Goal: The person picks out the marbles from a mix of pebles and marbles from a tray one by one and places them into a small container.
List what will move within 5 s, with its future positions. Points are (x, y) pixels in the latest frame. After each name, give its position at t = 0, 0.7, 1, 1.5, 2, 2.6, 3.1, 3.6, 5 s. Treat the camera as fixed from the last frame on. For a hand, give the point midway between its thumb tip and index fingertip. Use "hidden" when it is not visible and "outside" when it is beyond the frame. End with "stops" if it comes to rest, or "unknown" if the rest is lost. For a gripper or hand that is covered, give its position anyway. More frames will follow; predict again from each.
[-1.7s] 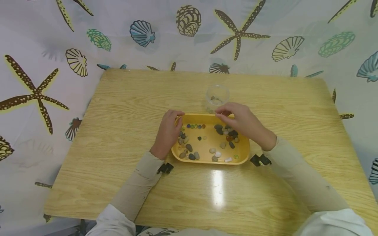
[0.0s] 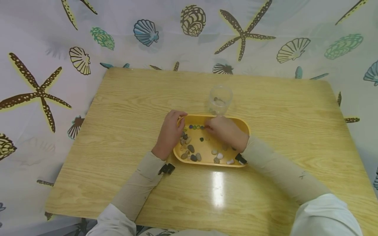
red-brown marble: hidden hidden hidden hidden hidden (203, 112) (220, 97) (229, 94) (222, 101)
right hand: (206, 129) (207, 130) (208, 130) (201, 128) (200, 123) (204, 113) (221, 98) (229, 96) (222, 103)

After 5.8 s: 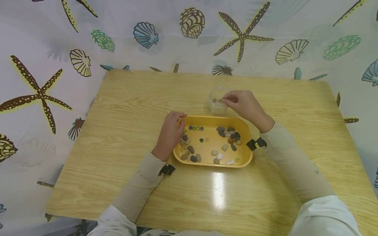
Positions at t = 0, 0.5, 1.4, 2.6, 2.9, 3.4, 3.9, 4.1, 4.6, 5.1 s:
right hand: (222, 102) (221, 103) (210, 111) (203, 128) (203, 129) (202, 131) (201, 131) (201, 131) (201, 131) (196, 127)

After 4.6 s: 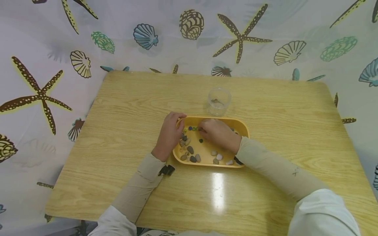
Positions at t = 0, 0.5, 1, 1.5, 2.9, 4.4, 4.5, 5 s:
light blue marble: (200, 129) (196, 126) (199, 115) (213, 102) (216, 98) hidden (221, 103) (221, 103)
right hand: (200, 131) (196, 127) (200, 116) (214, 102) (216, 98) (207, 113) (206, 115) (201, 123)

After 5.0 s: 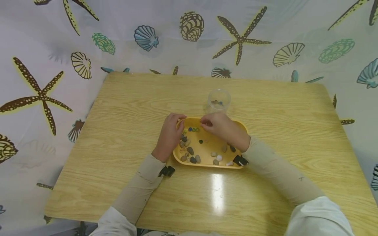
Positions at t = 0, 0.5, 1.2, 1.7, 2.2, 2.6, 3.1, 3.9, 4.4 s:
yellow-green marble: (197, 130) (197, 130) (197, 130) hidden hidden hidden (196, 126) (219, 99) (219, 98)
right hand: (201, 124) (199, 130) (198, 133) (199, 133) (199, 133) (199, 132) (197, 127) (218, 99) (217, 99)

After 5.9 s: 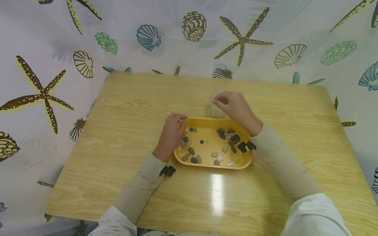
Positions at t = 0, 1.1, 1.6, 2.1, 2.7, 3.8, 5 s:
green marble: (195, 130) (195, 130) (195, 130) (194, 130) (192, 130) (192, 130) (198, 117)
right hand: (214, 102) (198, 123) (195, 128) (195, 132) (194, 130) (193, 131) (199, 118)

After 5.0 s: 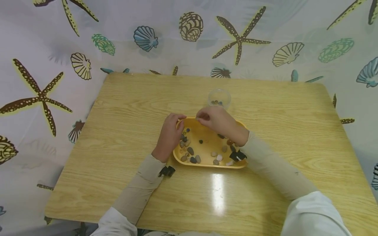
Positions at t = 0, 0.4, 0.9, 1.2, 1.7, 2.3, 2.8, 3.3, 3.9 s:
green marble: (197, 118) (210, 106) (217, 99) (216, 99) (212, 101) (212, 101) (214, 100) hidden hidden
right hand: (198, 119) (210, 107) (217, 100) (216, 100) (212, 102) (212, 102) (214, 101) (212, 102) (203, 113)

